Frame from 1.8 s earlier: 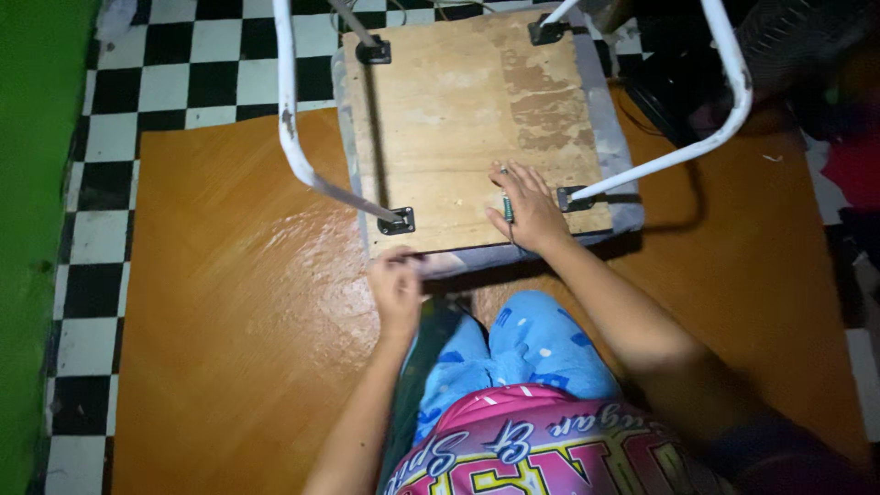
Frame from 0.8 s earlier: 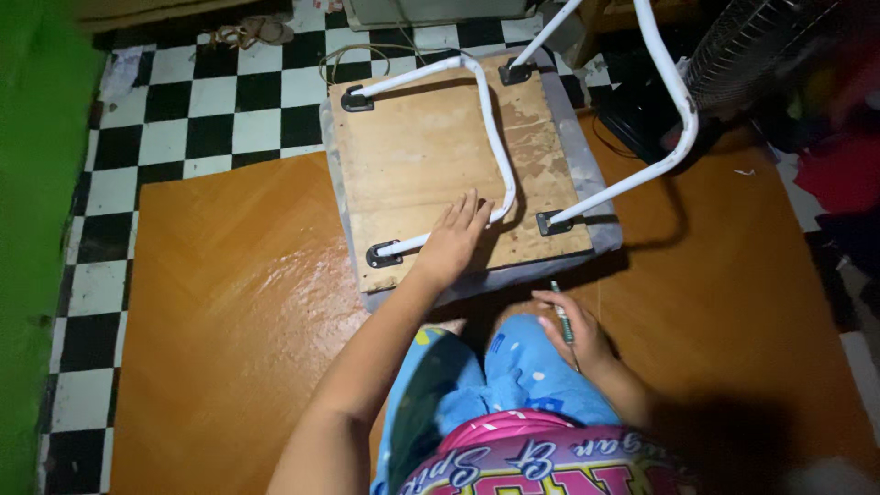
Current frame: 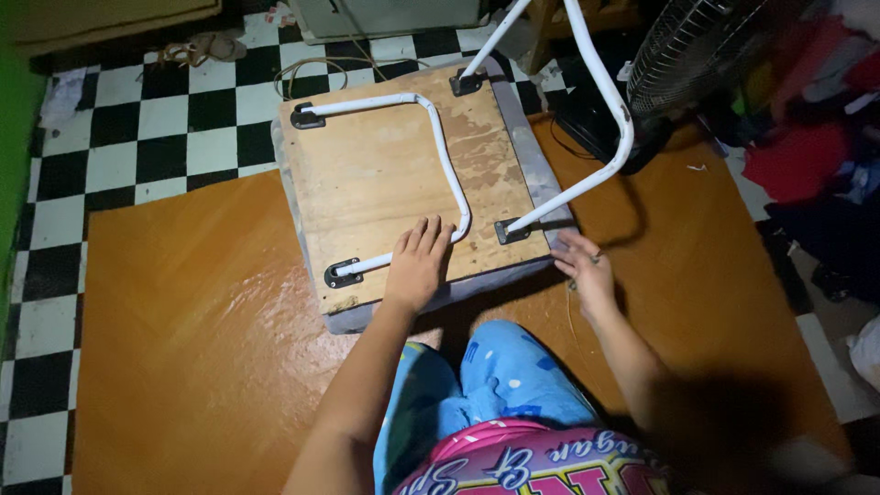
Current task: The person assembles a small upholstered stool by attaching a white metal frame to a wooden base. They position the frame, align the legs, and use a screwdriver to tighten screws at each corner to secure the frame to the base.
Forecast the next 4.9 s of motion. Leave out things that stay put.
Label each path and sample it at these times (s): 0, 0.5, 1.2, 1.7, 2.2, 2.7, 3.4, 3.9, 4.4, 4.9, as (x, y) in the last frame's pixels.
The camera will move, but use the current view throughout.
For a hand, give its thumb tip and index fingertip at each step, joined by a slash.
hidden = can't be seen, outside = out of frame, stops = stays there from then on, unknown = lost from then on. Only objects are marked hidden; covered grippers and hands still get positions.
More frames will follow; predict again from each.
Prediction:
green-handled screwdriver: (594, 258) (601, 251) hidden hidden hidden (416, 229) (385, 212) (596, 119) (659, 107) (641, 94)
white U-shaped metal leg frame: (594, 66) (594, 66) (488, 75) (371, 171) (369, 168) (366, 169) (371, 135) (553, 46) (630, 83) (629, 96)
left hand: (446, 251)/(447, 225) (447, 249)/(448, 223) (446, 252)/(439, 217) (383, 257)/(360, 223) (386, 264)/(376, 241) (385, 263)/(376, 241) (384, 259)/(376, 242) (383, 261)/(376, 244) (389, 262)/(380, 245) (422, 245)/(414, 225)
right hand: (574, 248)/(564, 235) (576, 237)/(573, 223) (513, 192)/(514, 159) (403, 254)/(386, 218) (398, 255)/(384, 221) (411, 227)/(399, 204) (383, 217)/(376, 170) (567, 103)/(580, 69) (633, 90)/(629, 76) (623, 91)/(623, 87)

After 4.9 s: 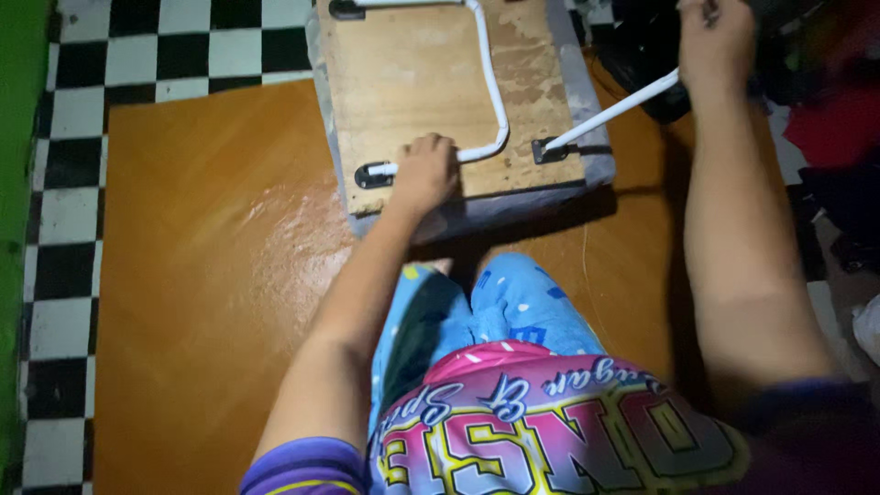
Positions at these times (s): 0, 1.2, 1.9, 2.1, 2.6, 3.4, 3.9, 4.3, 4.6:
green-handled screwdriver: (711, 14) (700, 27) (717, 27) (719, 32) (725, 7) hidden hidden (453, 156) (445, 161)
white U-shaped metal leg frame: (490, 71) outside outside outside (270, 4) (261, 20) stops
white U-shaped metal leg frame: (698, 14) outside outside outside outside outside stops
left hand: (454, 167)/(448, 146) (268, 53)/(272, 89) (281, 33)/(265, 3) (276, 23)/(280, 15) (284, 23)/outside (419, 252)/(399, 206) (447, 256)/(426, 200) stops
right hand: (693, 8)/(691, 6) (682, 7)/outside (693, 6)/outside (696, 11)/outside outside (529, 214)/(505, 178) (480, 221)/(459, 196) (445, 163)/(445, 152) (456, 159)/(453, 152)

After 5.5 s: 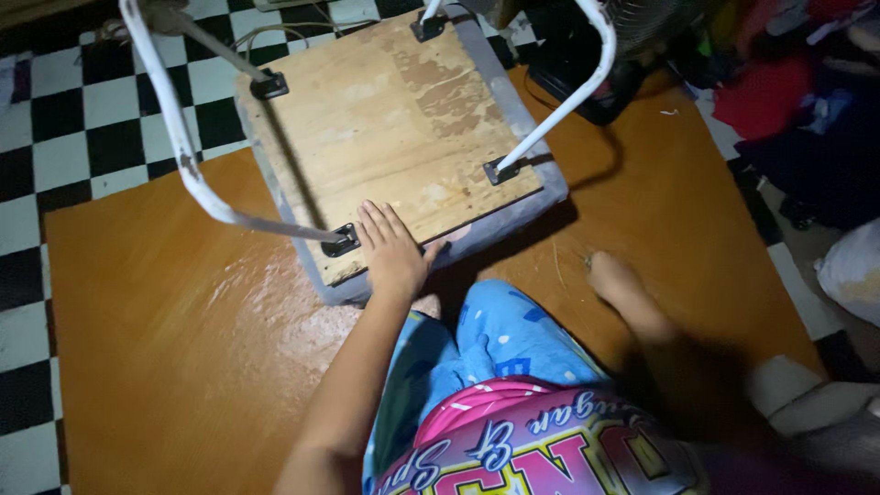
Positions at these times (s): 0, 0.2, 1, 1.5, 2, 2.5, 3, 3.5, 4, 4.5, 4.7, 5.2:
green-handled screwdriver: (587, 261) (592, 274) (493, 242) (389, 190) (389, 197) (385, 197) (392, 194) (386, 198) (400, 181) (394, 180) (385, 181) (365, 187)
left hand: (445, 244)/(385, 205) (489, 251)/(444, 193) (364, 294)/(299, 278) (351, 252)/(284, 239) (342, 248)/(288, 233) (340, 244)/(285, 224) (338, 242)/(289, 225) (334, 244)/(288, 230) (345, 247)/(295, 223) (354, 254)/(328, 229) stops
right hand: (591, 265)/(589, 260) (594, 279)/(583, 267) (482, 250)/(492, 231) (392, 190)/(388, 180) (380, 200)/(377, 182) (378, 208)/(377, 186) (387, 202)/(382, 187) (390, 208)/(382, 185) (393, 188)/(386, 175) (388, 186)/(381, 190) (371, 194)/(374, 193) (347, 202)/(356, 198)

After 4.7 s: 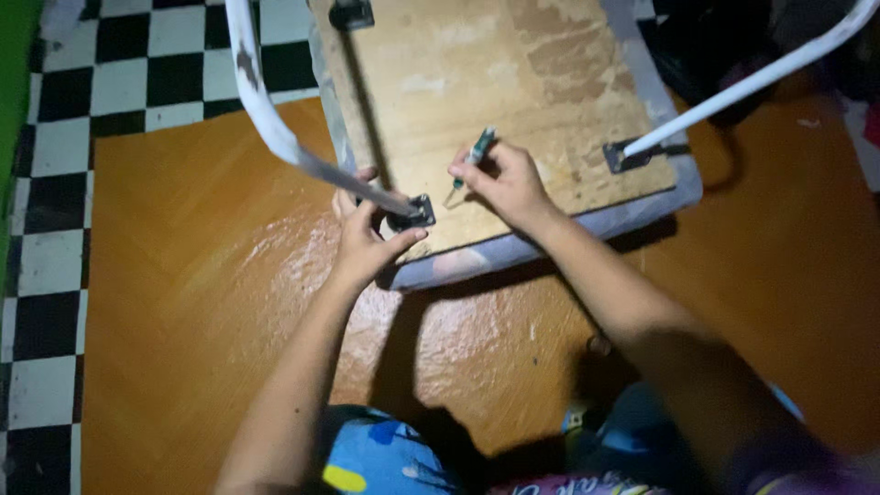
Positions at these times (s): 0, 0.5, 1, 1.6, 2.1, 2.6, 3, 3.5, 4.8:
green-handled screwdriver: (473, 155) (453, 158) (444, 157) (463, 154) (456, 165) (425, 165) (422, 177) (437, 173) (445, 165)
left hand: (422, 238)/(401, 204) (418, 234)/(402, 204) (419, 236)/(400, 209) (418, 238)/(397, 211) (421, 240)/(400, 210) (418, 239)/(397, 207) (420, 240)/(400, 207) (409, 231)/(331, 156) (428, 250)/(358, 160)
right hand: (455, 168)/(458, 167) (432, 172)/(442, 169) (422, 173)/(436, 170) (445, 158)/(457, 161) (435, 178)/(446, 177) (411, 187)/(426, 177) (414, 200)/(413, 182) (423, 193)/(440, 148) (432, 184)/(445, 166)

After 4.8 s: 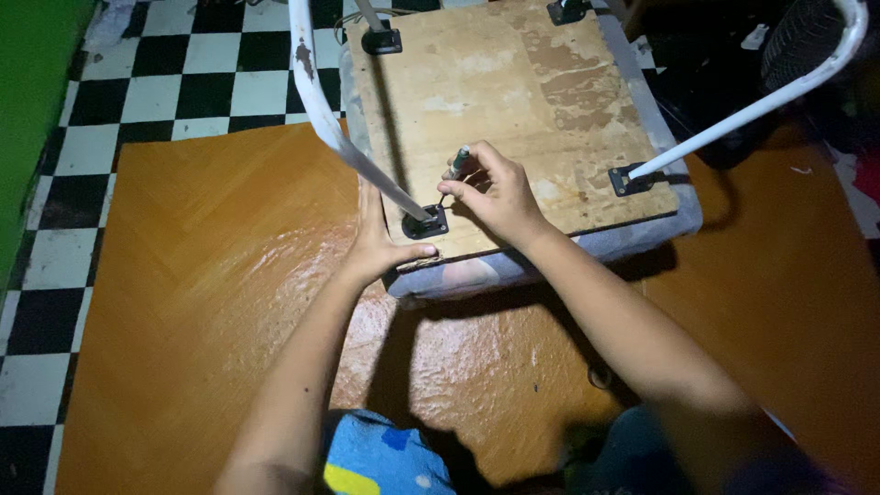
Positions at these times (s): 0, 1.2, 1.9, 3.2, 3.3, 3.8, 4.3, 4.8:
green-handled screwdriver: (457, 168) (673, 64) (743, 63) (493, 148) (479, 144) (452, 155) (446, 153) (432, 150)
white U-shaped metal leg frame: (301, 34) (495, 10) (530, 77) (542, 87) stops
left hand: (434, 252)/(373, 163) (529, 73)/outside (554, 161)/(555, 124) (449, 262)/(374, 173) (448, 257)/(371, 171) stops
right hand: (443, 185)/(456, 169) (652, 64)/(679, 55) (717, 59)/(751, 49) (486, 154)/(517, 105) (473, 152)/(498, 104) (445, 169)/(458, 124) (438, 167)/(448, 120) (430, 170)/(428, 123)

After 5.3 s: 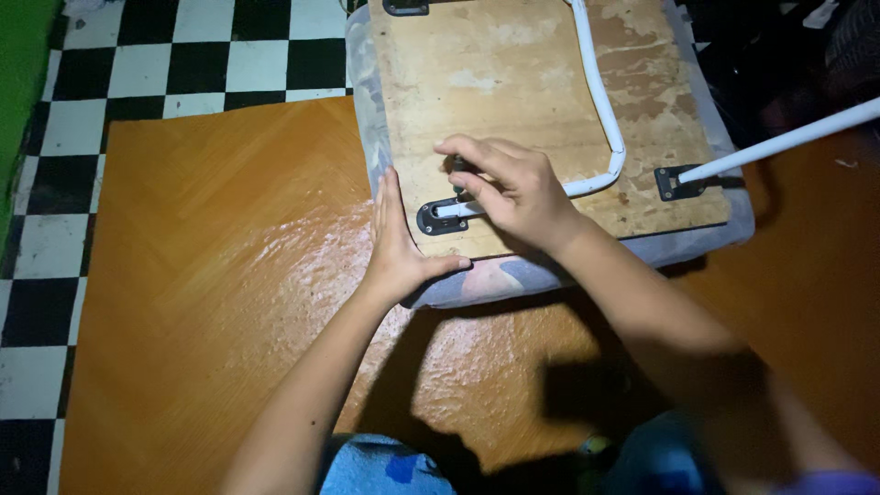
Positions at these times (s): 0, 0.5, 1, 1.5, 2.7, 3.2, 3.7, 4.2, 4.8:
green-handled screwdriver: (459, 172) (478, 167) (474, 167) (466, 166) (494, 161) (472, 146) (500, 130) (636, 247) (582, 157)
left hand: (466, 266)/(385, 170) (464, 261)/(384, 169) (462, 260)/(383, 168) (461, 258)/(385, 168) (432, 123)/(449, 118) (442, 251)/(392, 190) (399, 174)/(416, 158) (500, 36)/(451, 127) (454, 234)/(450, 191)
right hand: (456, 177)/(442, 144) (469, 165)/(479, 141) (483, 155)/(478, 131) (472, 153)/(467, 131) (500, 158)/(511, 131) (461, 137)/(468, 107) (516, 111)/(512, 73) (651, 234)/(639, 204) (608, 137)/(615, 121)

